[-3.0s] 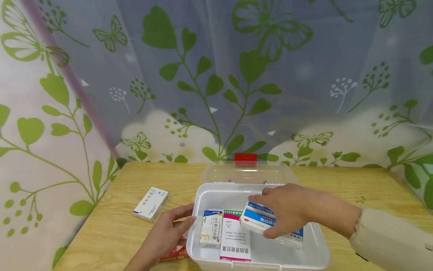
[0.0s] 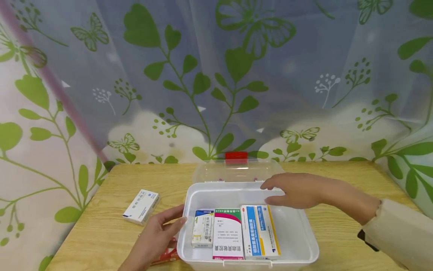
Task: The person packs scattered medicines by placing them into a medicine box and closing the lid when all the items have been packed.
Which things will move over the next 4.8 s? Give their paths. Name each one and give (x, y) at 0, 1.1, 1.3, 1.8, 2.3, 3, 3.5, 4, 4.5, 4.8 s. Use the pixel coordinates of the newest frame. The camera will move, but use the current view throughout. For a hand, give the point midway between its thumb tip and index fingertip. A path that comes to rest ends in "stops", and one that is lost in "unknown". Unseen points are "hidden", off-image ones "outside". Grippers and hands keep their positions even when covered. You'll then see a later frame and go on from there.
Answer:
red medicine carton: (167, 254) (167, 254) (167, 254) (167, 254) (167, 254) (167, 254) (167, 254) (164, 248) (164, 249) (151, 232)
left hand: (189, 208) (188, 208) (188, 208) (189, 208) (189, 208) (189, 208) (177, 232) (177, 238) (176, 239) (163, 226)
right hand: (261, 194) (301, 195) (301, 200) (294, 208) stops

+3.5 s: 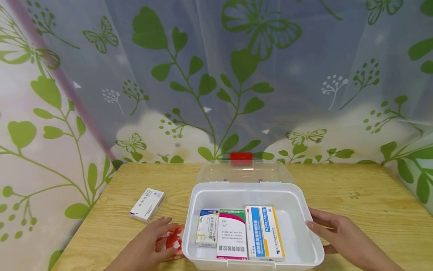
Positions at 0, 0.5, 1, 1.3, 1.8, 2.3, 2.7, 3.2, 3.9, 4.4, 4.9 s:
red medicine carton: (170, 243) (169, 246) (169, 246) (157, 230) (156, 211) (191, 206) (216, 211) (234, 214) (234, 229) (233, 233) (231, 234)
left hand: (182, 231) (182, 237) (180, 237) (168, 224) (167, 206) (201, 202) (225, 208) (247, 197) (245, 210) (243, 214) (239, 221)

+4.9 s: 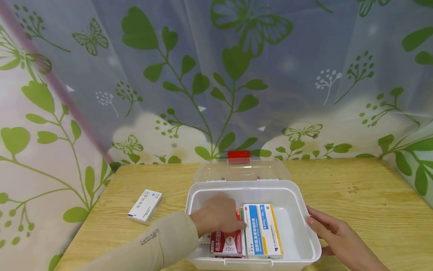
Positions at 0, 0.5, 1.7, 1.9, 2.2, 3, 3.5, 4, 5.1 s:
red medicine carton: (228, 233) (230, 234) (210, 241) stops
white medicine carton with blue marks: (145, 205) (145, 205) (145, 205) (145, 205) (143, 209) (143, 209) (144, 210) (143, 197) (236, 174)
left hand: (236, 219) (234, 214) (156, 188) (155, 191) (158, 191) (159, 194) (159, 194) (158, 183) (240, 175)

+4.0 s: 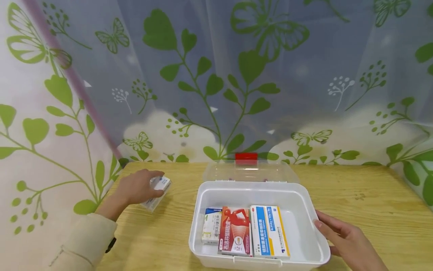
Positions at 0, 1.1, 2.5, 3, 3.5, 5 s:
white medicine carton with blue marks: (156, 193) (252, 173) (272, 232) (272, 235) (272, 234) (267, 231)
left hand: (167, 180) (253, 175) (279, 215) (275, 219) (273, 216) (194, 171)
right hand: (308, 210) (309, 212) (309, 211) (309, 211) (309, 211) (318, 204)

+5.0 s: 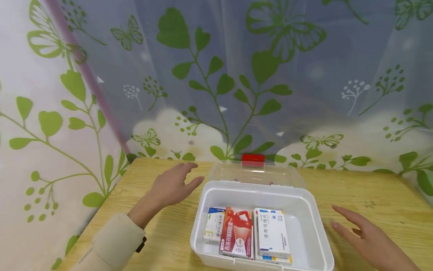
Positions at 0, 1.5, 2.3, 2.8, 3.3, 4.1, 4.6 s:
clear first-aid box lid with red latch and handle: (255, 174) (255, 174) (255, 174) (255, 174) (256, 168) (255, 152) (255, 146)
left hand: (202, 170) (198, 174) (206, 168) (213, 170) (212, 162) (208, 148) (206, 145)
right hand: (326, 209) (323, 188) (300, 171) (290, 173) (295, 162) (299, 147) (302, 144)

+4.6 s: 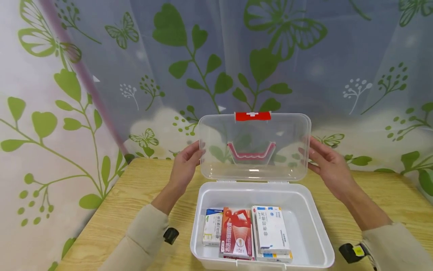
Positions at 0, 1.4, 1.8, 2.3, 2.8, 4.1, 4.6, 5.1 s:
clear first-aid box lid with red latch and handle: (254, 147) (261, 157) (264, 167) (265, 189) (265, 203) (266, 219) stops
left hand: (204, 145) (201, 159) (198, 167) (199, 180) (199, 197) (212, 234) (240, 243) (241, 242)
right hand: (302, 144) (323, 157) (329, 163) (327, 181) (323, 202) (315, 230) stops

